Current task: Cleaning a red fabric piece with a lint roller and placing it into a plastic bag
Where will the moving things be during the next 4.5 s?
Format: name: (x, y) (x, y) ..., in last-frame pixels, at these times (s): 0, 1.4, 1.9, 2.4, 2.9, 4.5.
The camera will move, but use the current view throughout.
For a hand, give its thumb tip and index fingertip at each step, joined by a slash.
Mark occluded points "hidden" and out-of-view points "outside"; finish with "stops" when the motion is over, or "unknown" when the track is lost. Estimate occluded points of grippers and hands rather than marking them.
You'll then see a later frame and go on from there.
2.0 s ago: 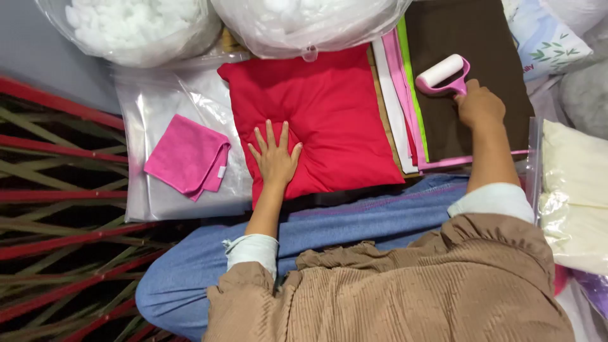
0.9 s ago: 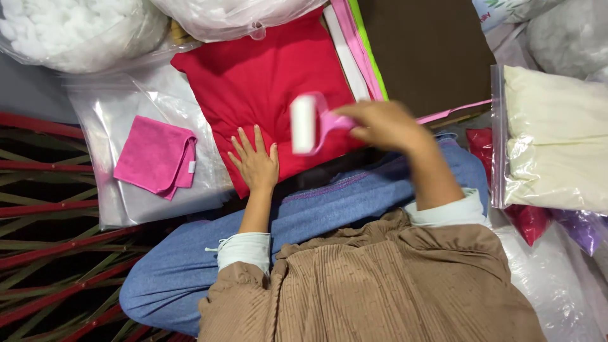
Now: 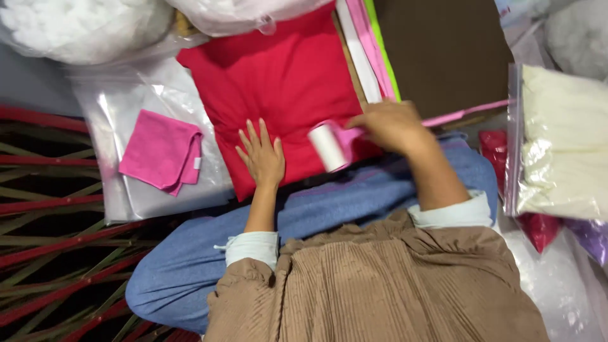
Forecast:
pink lint roller: (334, 144) (361, 50) (332, 109) (325, 159) (332, 154) hidden
left hand: (279, 141)/(262, 121) (264, 85)/(249, 70) (276, 139)/(256, 119) (295, 147)/(282, 127) (286, 156)/(271, 138) (264, 126)/(245, 104)
right hand: (365, 136)/(352, 129) (387, 49)/(390, 29) (372, 111)/(365, 93) (363, 150)/(348, 141) (368, 143)/(354, 135) unknown

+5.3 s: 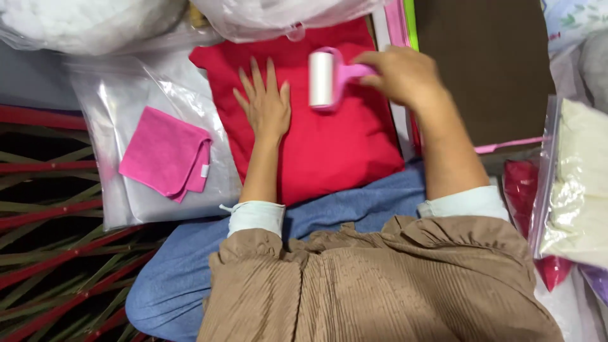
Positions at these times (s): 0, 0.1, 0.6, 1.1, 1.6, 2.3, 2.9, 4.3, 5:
pink lint roller: (330, 78) (380, 76) (391, 37) (337, 126) (329, 173) (365, 83) (358, 55) hidden hidden
red fabric cushion: (304, 114) (304, 114) (304, 114) (304, 114) (304, 114) (304, 114) (304, 114) (511, 94) (480, 62)
left hand: (285, 84)/(265, 62) (275, 92)/(254, 73) (279, 75)/(262, 54) (281, 135)/(264, 113) (292, 160)/(277, 138) (278, 127)/(255, 106) (288, 79)/(263, 56) (417, 89)/(414, 79) (416, 124)/(409, 93)
right hand: (371, 81)/(370, 62) (404, 76)/(407, 61) (422, 54)/(431, 34) (384, 129)/(377, 111) (372, 164)/(362, 151) (403, 90)/(398, 68) (391, 57)/(392, 41) (542, 77)/(541, 62) (439, 83)/(473, 51)

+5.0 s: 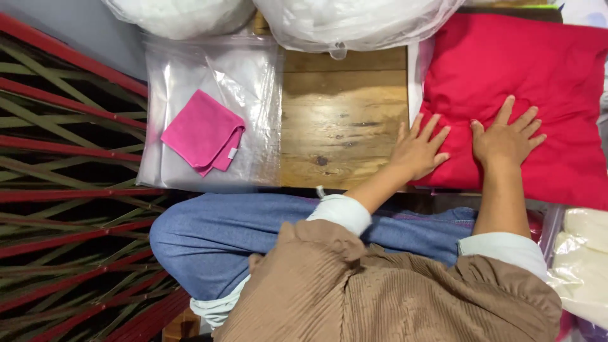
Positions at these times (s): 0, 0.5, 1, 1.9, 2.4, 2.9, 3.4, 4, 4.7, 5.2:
red fabric cushion: (518, 106) (433, 117) stops
pink cleaning cloth: (203, 132) (203, 132) (210, 126) (382, 84) (387, 103) (387, 103) (387, 103) (387, 103) (405, 91) (437, 75)
clear plastic zip bag: (212, 112) (212, 112) (212, 112) (212, 112) (212, 112) (219, 124) (237, 116) (313, 116) (326, 113) (326, 113)
left hand: (445, 154)/(444, 125) (257, 144)/(236, 130) (241, 146)/(226, 133) (353, 108)/(355, 89) (228, 129)/(206, 121) (232, 136)/(222, 127) (262, 112)/(257, 103) (296, 128)/(289, 114) (413, 114)/(417, 99) (433, 83)/(434, 80)
right hand: (475, 119)/(513, 97) (289, 148)/(282, 128) (244, 123)/(242, 122) (364, 105)/(362, 90) (243, 121)/(244, 102) (244, 108)/(243, 107) (283, 119)/(277, 111) (312, 136)/(319, 123) (421, 107)/(426, 104) (445, 83)/(451, 85)

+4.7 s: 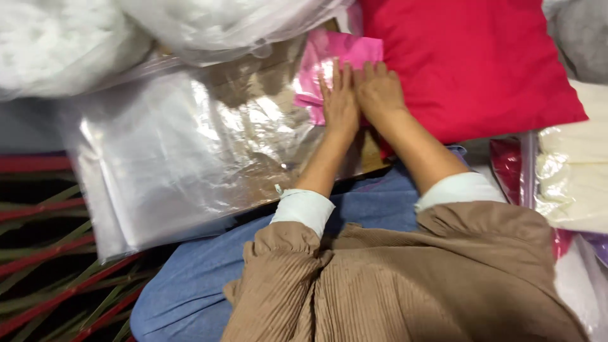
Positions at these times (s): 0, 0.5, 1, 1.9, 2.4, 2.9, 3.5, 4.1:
pink cleaning cloth: (337, 68) (361, 42) (250, 102) (294, 104) (338, 112) (335, 118) (325, 92) (330, 57)
clear plastic zip bag: (261, 119) (261, 119) (261, 119) (298, 133) (281, 130) (272, 126) stops
left hand: (355, 90)/(353, 72) (359, 53)/(359, 50) (231, 121)/(228, 111) (252, 165)/(229, 153) (242, 170)/(220, 158) (238, 174)/(216, 161) (225, 166)/(207, 155) (207, 121)/(192, 112)
right hand: (360, 80)/(363, 74) (372, 49)/(378, 48) (292, 128)/(286, 99) (297, 130)/(297, 122) (325, 138)/(317, 127) (319, 149)/(316, 139) (305, 101)/(297, 108) (304, 69)/(301, 51)

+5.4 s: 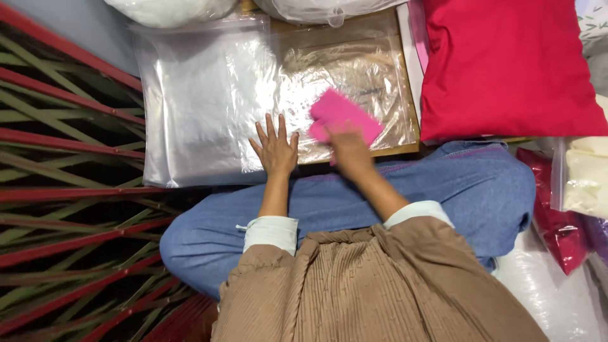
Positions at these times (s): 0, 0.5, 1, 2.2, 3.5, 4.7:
pink cleaning cloth: (344, 121) (356, 115) (346, 89) (318, 55) (371, 67) (312, 111)
clear plastic zip bag: (328, 90) (333, 87) (312, 96) (312, 92) (303, 94) (321, 90)
left hand: (297, 136)/(281, 118) (293, 134)/(275, 119) (274, 119)/(257, 103) (272, 53)/(257, 39) (291, 122)/(275, 107) (280, 126)/(265, 109)
right hand: (338, 145)/(329, 131) (347, 141)/(342, 132) (338, 107)/(332, 108) (315, 66)/(310, 61) (376, 92)/(370, 70) (310, 136)/(303, 106)

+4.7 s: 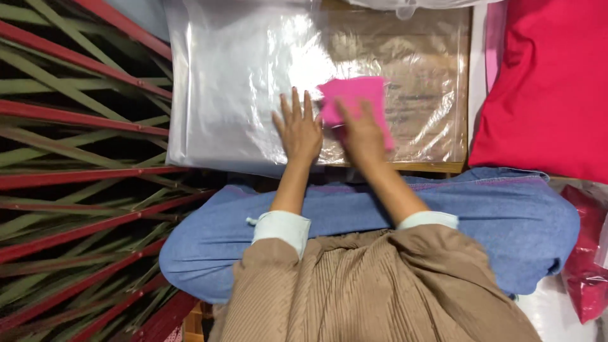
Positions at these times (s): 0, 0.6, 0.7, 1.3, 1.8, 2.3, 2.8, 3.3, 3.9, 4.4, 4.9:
pink cleaning cloth: (355, 109) (397, 47) (451, 50) (394, 50) (350, 131) (370, 122) (392, 62) (456, 34) (461, 59) stops
clear plastic zip bag: (369, 87) (365, 87) (356, 86) (367, 85) (361, 83) (363, 92) (361, 83) (368, 83) (383, 98) (376, 40) (342, 84)
left hand: (317, 120)/(303, 99) (306, 72)/(292, 49) (287, 66)/(270, 43) (333, 82)/(318, 56) (326, 134)/(312, 110) (337, 130)/(325, 108) (327, 82)/(312, 58) (324, 39)/(313, 12) (351, 52)/(350, 53) (257, 1)/outside (276, 139)/(276, 143)
right hand: (347, 134)/(346, 102) (378, 74)/(385, 55) (420, 75)/(426, 43) (387, 79)/(394, 51) (346, 156)/(346, 129) (365, 130)/(359, 117) (385, 67)/(391, 63) (442, 49)/(439, 32) (411, 44)/(404, 23) (525, 2)/outside (401, 140)/(393, 131)

